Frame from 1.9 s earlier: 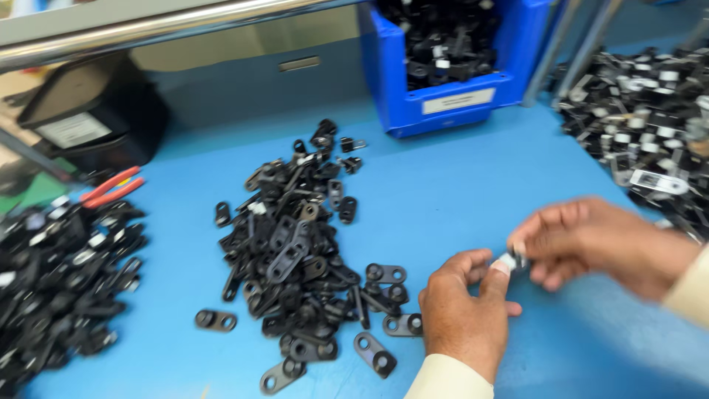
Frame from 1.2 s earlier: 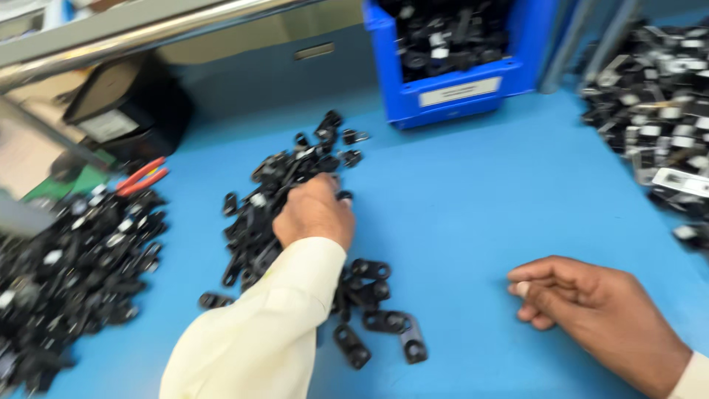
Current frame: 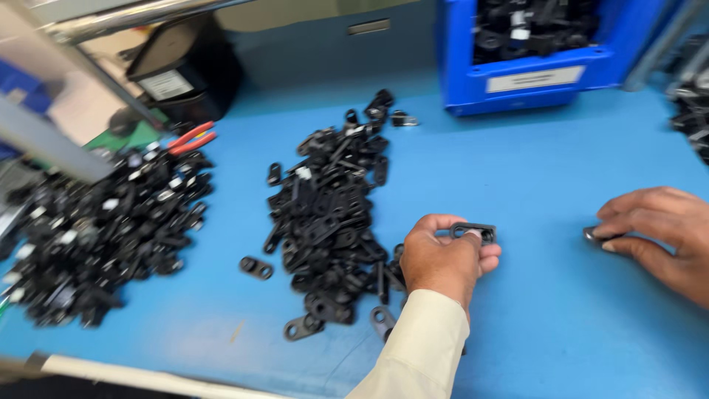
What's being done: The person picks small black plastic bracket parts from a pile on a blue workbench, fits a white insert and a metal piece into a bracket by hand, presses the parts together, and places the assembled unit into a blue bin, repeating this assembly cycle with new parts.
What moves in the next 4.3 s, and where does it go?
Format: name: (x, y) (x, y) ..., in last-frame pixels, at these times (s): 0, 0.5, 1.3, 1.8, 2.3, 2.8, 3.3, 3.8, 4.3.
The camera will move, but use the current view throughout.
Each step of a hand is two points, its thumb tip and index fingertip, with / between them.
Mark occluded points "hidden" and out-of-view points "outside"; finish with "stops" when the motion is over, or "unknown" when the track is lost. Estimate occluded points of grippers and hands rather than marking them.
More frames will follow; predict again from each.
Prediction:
black plastic oval link: (474, 231) (523, 259) (537, 274) (593, 291) (585, 269) (580, 267) (574, 265) (577, 263) (595, 287)
metal bracket with white insert: (593, 234) (638, 249) (598, 273) (601, 272) (598, 272) (596, 268) (584, 267) (587, 262) (594, 274)
left hand: (472, 233)/(468, 223) (514, 259)/(498, 267) (524, 261)/(517, 270) (562, 268)/(563, 279) (573, 266)/(569, 276) (587, 284)/(577, 276) (586, 279)/(566, 246) (592, 283)/(573, 241) (618, 291)/(597, 254)
right hand: (602, 242)/(592, 227) (638, 258)/(656, 244) (594, 283)/(590, 252) (613, 286)/(614, 262) (606, 292)/(607, 265) (594, 279)/(590, 263) (608, 264)/(595, 265) (599, 261)/(594, 255) (604, 268)/(594, 290)

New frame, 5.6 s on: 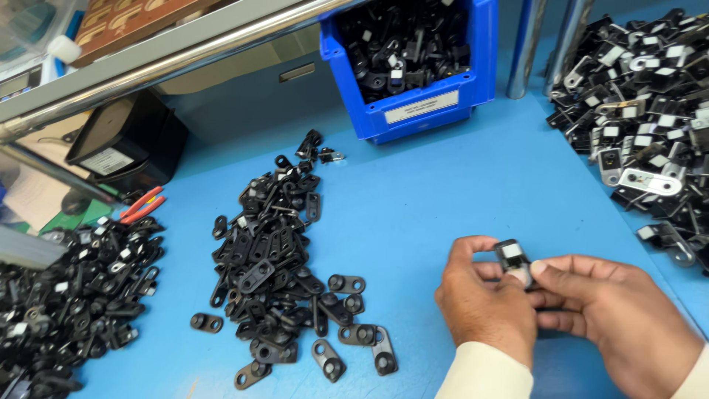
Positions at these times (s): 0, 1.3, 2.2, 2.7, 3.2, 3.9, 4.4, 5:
black plastic oval link: (512, 264) (551, 256) (534, 244) (527, 253) (503, 272) hidden hidden hidden
metal bracket with white insert: (515, 262) (555, 262) (534, 248) (530, 251) (510, 266) hidden hidden hidden
black plastic oval link: (347, 284) (347, 284) (347, 284) (347, 284) (347, 284) (347, 284) (361, 268) (457, 299)
metal bracket with white insert: (666, 241) (666, 241) (666, 241) (666, 241) (666, 241) hidden hidden (672, 226)
left hand: (519, 269)/(500, 245) (544, 250)/(537, 245) (514, 242)/(512, 249) (528, 259)/(490, 234) (500, 285)/(491, 268) (340, 279)/(326, 259) (371, 277)/(355, 265) (455, 312)/(442, 251)
right hand: (548, 268)/(535, 276) (572, 258)/(568, 268) (549, 252)/(538, 269) (559, 246)/(547, 247) (533, 252)/(529, 256) (552, 273)/(540, 262) (631, 234)/(624, 224) (644, 246)/(636, 227)

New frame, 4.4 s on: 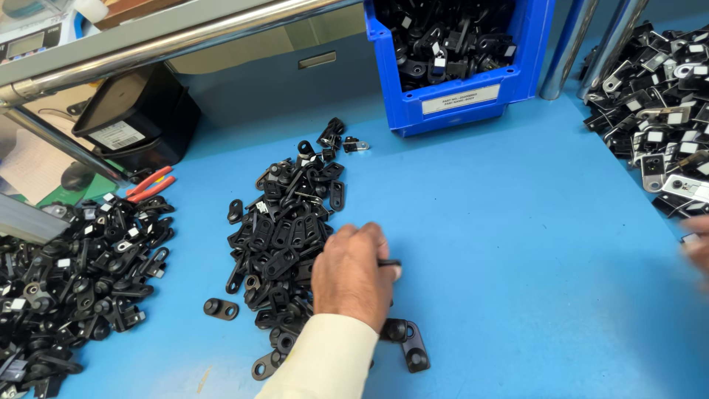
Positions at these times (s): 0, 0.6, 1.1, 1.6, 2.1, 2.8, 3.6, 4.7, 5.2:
black plastic oval link: (388, 264) (490, 300) (488, 294) (496, 297) (508, 287) hidden hidden (545, 286) (535, 273)
metal bracket with white insert: hidden (693, 242) (635, 255) (613, 262) (604, 269) (563, 279) hidden (552, 281) (544, 273)
left hand: (395, 274)/(380, 260) (482, 315)/(471, 251) (479, 302)/(456, 281) (481, 296)/(470, 283) (487, 284)/(481, 272) (547, 291)/(531, 296) (542, 294)/(533, 277) (533, 279)/(518, 266) (546, 289)/(529, 265)
right hand: (650, 247)/(642, 237) (662, 260)/(653, 241) (650, 250)/(658, 232) (612, 276)/(619, 252) (604, 281)/(607, 259) (565, 293)/(570, 273) (556, 290)/(556, 273) (560, 271)/(550, 262) (554, 271)/(547, 261)

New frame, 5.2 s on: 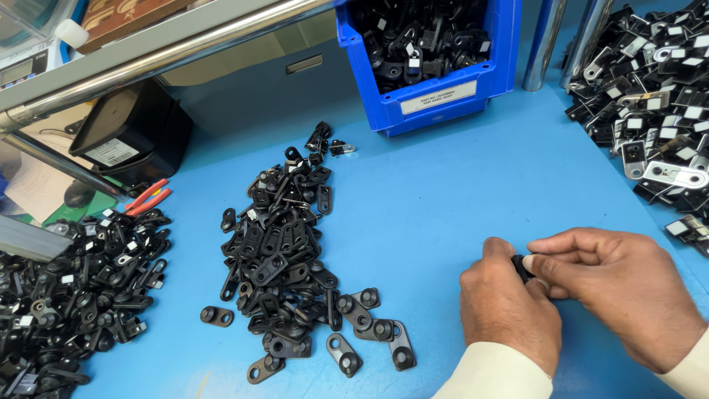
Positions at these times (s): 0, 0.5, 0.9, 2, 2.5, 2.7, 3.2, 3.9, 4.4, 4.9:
black plastic oval link: (520, 266) (544, 282) (536, 280) (527, 267) (536, 265) (532, 256) (547, 251) (534, 254) (522, 260) hidden
metal bracket with white insert: (526, 266) (542, 275) (537, 275) (528, 267) (549, 267) (547, 255) (547, 256) (535, 254) (532, 256) hidden
left hand: (530, 282)/(513, 258) (551, 286)/(531, 256) (536, 288)/(521, 260) (543, 273)/(497, 254) (537, 254)/(531, 253) (535, 248)/(522, 245) (530, 240)/(528, 251) (510, 249)/(521, 258) (515, 269)/(510, 251) (468, 296)/(467, 281)
right hand: (542, 263)/(535, 252) (554, 267)/(555, 286) (560, 268)/(561, 281) (563, 270)/(553, 273) (567, 264)/(563, 273) (570, 254)/(559, 261) (560, 250)/(545, 266) (564, 255)/(552, 267) (560, 257)/(547, 260) (479, 52)/(485, 41)

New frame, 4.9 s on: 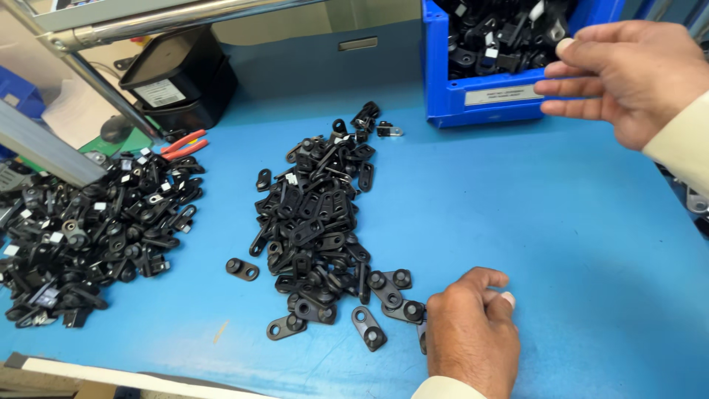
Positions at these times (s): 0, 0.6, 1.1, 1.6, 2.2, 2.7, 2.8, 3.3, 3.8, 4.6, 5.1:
black plastic oval link: (385, 289) (462, 269) (523, 252) (544, 285) (532, 290) (577, 303) (589, 306) hidden hidden (573, 281) (583, 291)
metal bracket with white insert: hidden hidden outside (698, 281) (635, 282) (630, 287) (622, 288) (599, 292) (605, 290) (587, 282) (592, 283)
left hand: (503, 298)/(503, 283) (402, 293)/(393, 275) (509, 232)/(506, 223) (534, 276)/(531, 267) (515, 277)/(508, 276) (549, 282)/(549, 288) (562, 281)/(556, 286) (590, 301)/(572, 303) (591, 299)/(579, 291) (581, 303)/(567, 278) (594, 296)/(575, 265)
right hand: (562, 55)/(568, 47) (669, 282)/(665, 268) outside (671, 304)/(688, 277) (632, 300)/(638, 273) (628, 303)/(637, 279) (625, 307)/(632, 285) (608, 315)/(612, 289) (606, 310)/(600, 291) (605, 286)/(594, 284) (600, 284)/(595, 299)

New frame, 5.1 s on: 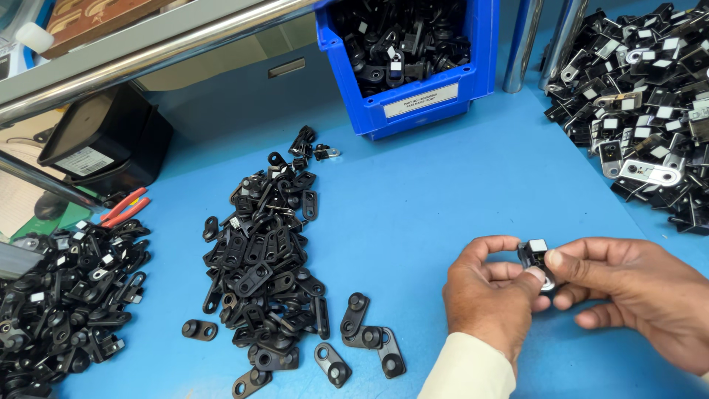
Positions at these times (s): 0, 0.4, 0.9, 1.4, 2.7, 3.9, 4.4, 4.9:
black plastic oval link: (534, 269) (540, 276) (532, 276) (528, 284) (524, 263) (550, 258) (542, 250) (520, 255)
metal bracket with white insert: (538, 262) (541, 269) (538, 272) (532, 278) (525, 261) (563, 259) (550, 249) (530, 249)
left hand: (540, 276)/(520, 248) (553, 287)/(525, 255) (544, 289)/(519, 255) (534, 292)/(516, 265) (535, 276)/(509, 248) (553, 260)/(541, 247) (531, 245)/(523, 245) (511, 272)/(511, 250)
right hand: (551, 257)/(552, 271) (556, 265)/(564, 287) (552, 262)/(551, 287) (553, 268)/(552, 286) (558, 281)/(548, 287) (585, 258)/(572, 263) (601, 251)/(586, 256) (563, 245)/(554, 251)

